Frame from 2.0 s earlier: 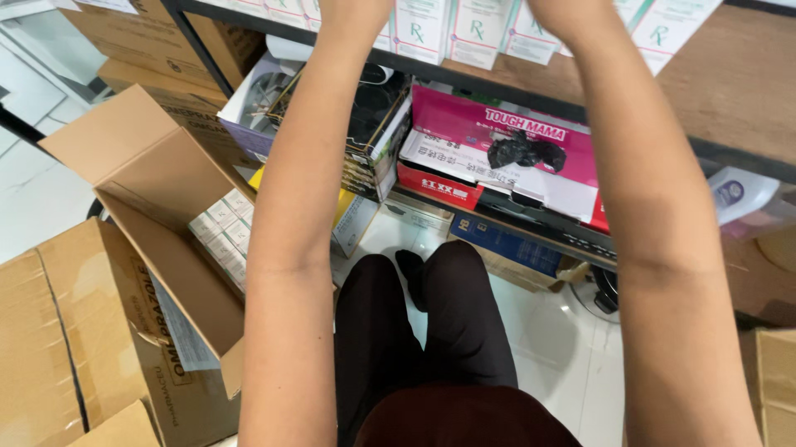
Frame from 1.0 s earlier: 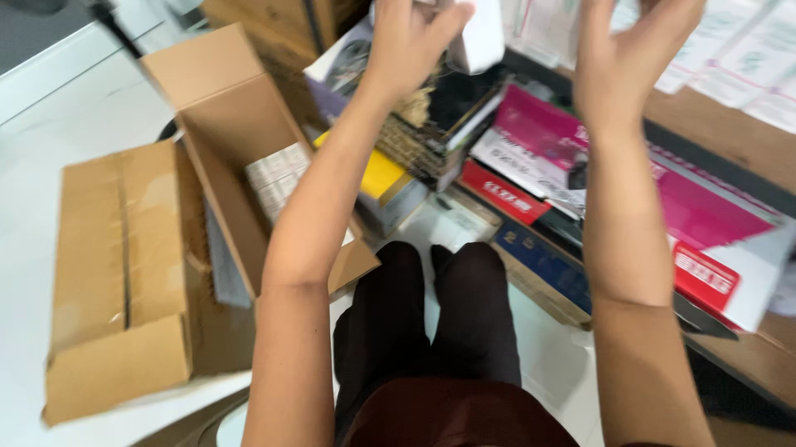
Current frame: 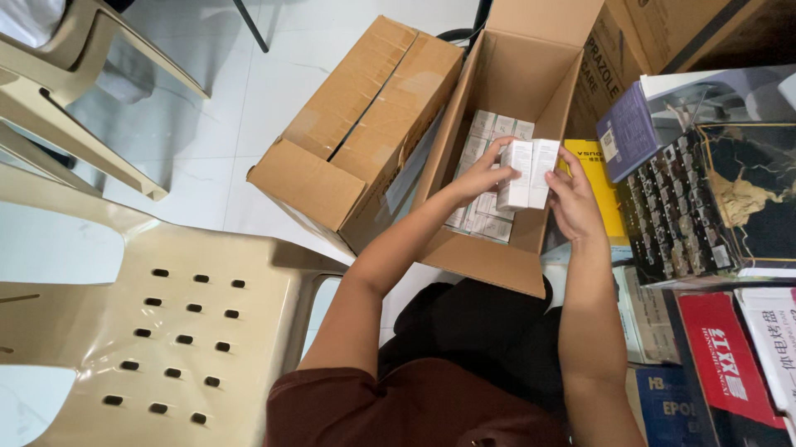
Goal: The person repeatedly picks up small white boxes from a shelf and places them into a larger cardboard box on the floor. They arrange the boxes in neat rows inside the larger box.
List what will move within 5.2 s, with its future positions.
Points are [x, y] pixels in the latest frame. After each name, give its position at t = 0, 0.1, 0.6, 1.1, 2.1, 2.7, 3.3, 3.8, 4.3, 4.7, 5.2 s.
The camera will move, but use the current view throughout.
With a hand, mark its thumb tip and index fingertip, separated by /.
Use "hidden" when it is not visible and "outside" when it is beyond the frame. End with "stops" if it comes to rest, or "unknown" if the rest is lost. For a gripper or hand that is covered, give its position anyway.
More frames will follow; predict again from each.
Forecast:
small white Rx medicine box: [515, 174] [511, 173] [505, 185] [500, 183] [516, 182] [579, 204] [597, 263] [515, 227] [501, 222] [498, 218] [489, 161]
small white Rx medicine box: [542, 173] [538, 171] [531, 178] [525, 182] [541, 187] [615, 214] [624, 271] [543, 230] [527, 226] [524, 223] [559, 175]
left hand: [516, 175]/[516, 142] [515, 170]/[513, 140] [514, 170]/[513, 160] [508, 171]/[509, 156] [533, 175]/[521, 150] [587, 184]/[590, 192] [627, 257]/[612, 218] [534, 212]/[517, 175] [509, 194]/[507, 175] [506, 191]/[502, 175] [495, 133]/[485, 132]
right hand: [550, 174]/[556, 150] [545, 173]/[551, 152] [542, 177]/[540, 164] [535, 180]/[537, 164] [523, 197]/[542, 171] [638, 224]/[604, 203] [630, 280]/[612, 253] [558, 243]/[556, 222] [533, 237]/[539, 215] [529, 232]/[535, 212] [583, 183]/[564, 171]

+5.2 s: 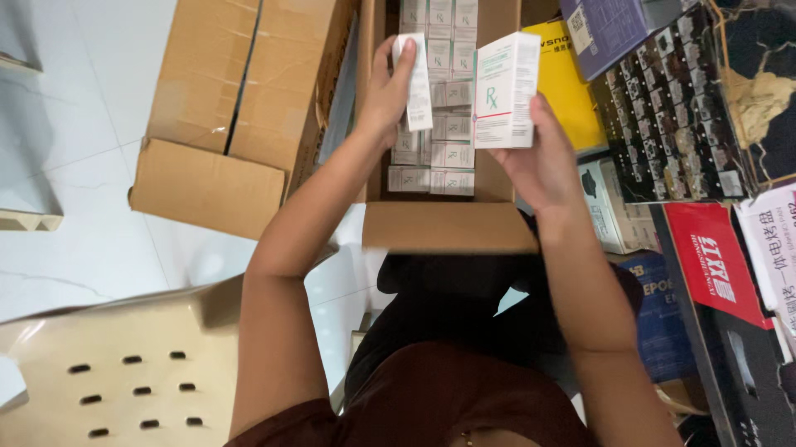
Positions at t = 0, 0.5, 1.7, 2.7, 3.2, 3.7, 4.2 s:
small white Rx medicine box: [415, 82] [446, 54] hidden hidden hidden hidden hidden
small white Rx medicine box: [505, 92] [506, 67] [503, 29] [467, 17] outside [459, 23] [462, 30]
left hand: [410, 45]/[399, 38] [455, 68]/[433, 26] [464, 76]/[464, 34] [479, 32]/outside outside [444, 29]/[446, 11] [445, 50]/[460, 13]
right hand: [537, 100]/[511, 83] [539, 74]/[510, 64] [536, 35]/[507, 22] [496, 41]/[483, 17] [542, 18]/outside [538, 6]/outside [535, 13]/outside

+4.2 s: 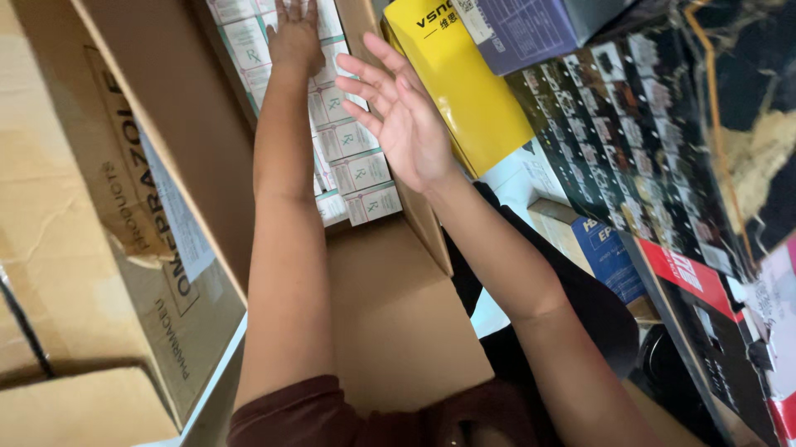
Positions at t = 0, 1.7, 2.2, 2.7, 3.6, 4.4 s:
small white Rx medicine box: hidden outside outside hidden [525, 317] [683, 311]

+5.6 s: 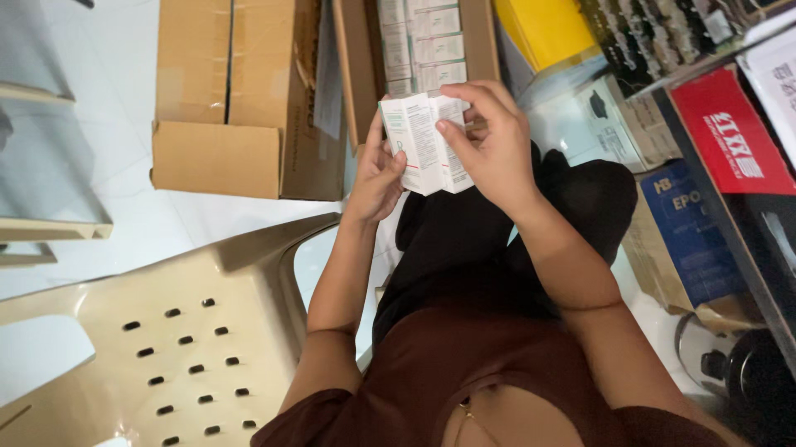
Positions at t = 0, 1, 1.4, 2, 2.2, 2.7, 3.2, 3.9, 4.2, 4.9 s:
small white Rx medicine box: [404, 143] [584, 117] [518, 111] [451, 80] [444, 72] [437, 63] [433, 52] [427, 40] [425, 44] [407, 27]
small white Rx medicine box: [444, 143] [635, 130] [566, 116] [486, 73] [479, 64] [471, 50] [465, 39] [459, 29] [458, 34] [436, 17]
left hand: [404, 152]/[387, 102] [582, 127]/[552, 82] [498, 105]/[497, 74] [446, 74]/[425, 31] [440, 68]/[415, 25] [438, 61]/[410, 17] [433, 51]/[405, 9] [428, 40]/outside [428, 43]/[401, 1] [421, 26]/[401, 6]
right hand: [441, 124]/[443, 93] [645, 124]/[643, 95] [568, 120]/[580, 77] [494, 82]/[501, 29] [486, 74]/[491, 18] [488, 52]/[481, 10] [482, 42]/outside [477, 36]/outside [474, 40]/outside [451, 32]/outside

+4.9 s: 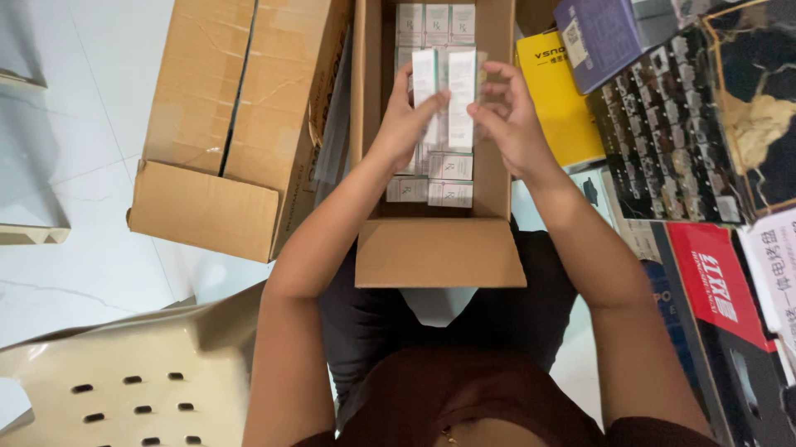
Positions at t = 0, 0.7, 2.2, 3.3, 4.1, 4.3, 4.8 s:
small white Rx medicine box: [428, 93] [410, 178] [398, 150] [398, 150] hidden hidden hidden
small white Rx medicine box: [461, 99] [463, 20] [453, 167] [413, 137] [394, 138] [388, 124] [384, 116]
left hand: [442, 94]/[424, 64] [406, 160]/[403, 149] [426, 114]/[428, 77] [384, 93]/[382, 58] [375, 86]/[372, 57] stops
right hand: [472, 111]/[488, 69] [469, 78]/[481, 47] [458, 114]/[465, 65] [425, 128]/[426, 113] [410, 134]/[405, 128] [389, 125]/[381, 120] [365, 151]/[355, 132]

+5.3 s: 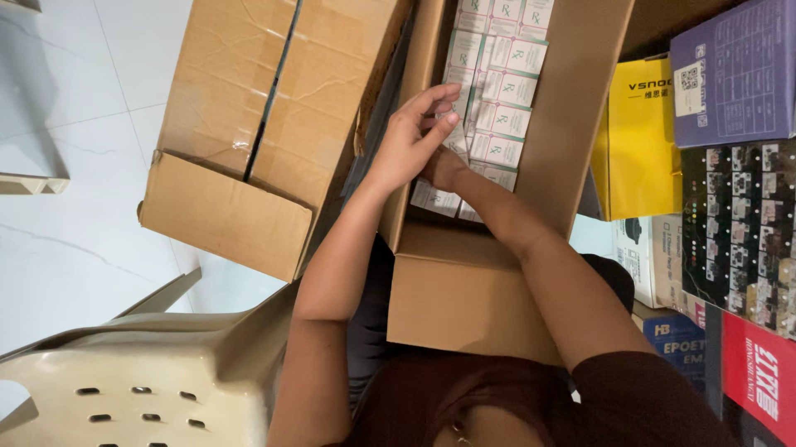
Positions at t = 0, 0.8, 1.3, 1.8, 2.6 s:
right hand: [412, 168]/[400, 140] [430, 207]/[415, 182] [420, 207]/[409, 192] [420, 189]/[413, 172] [435, 159]/[432, 123]

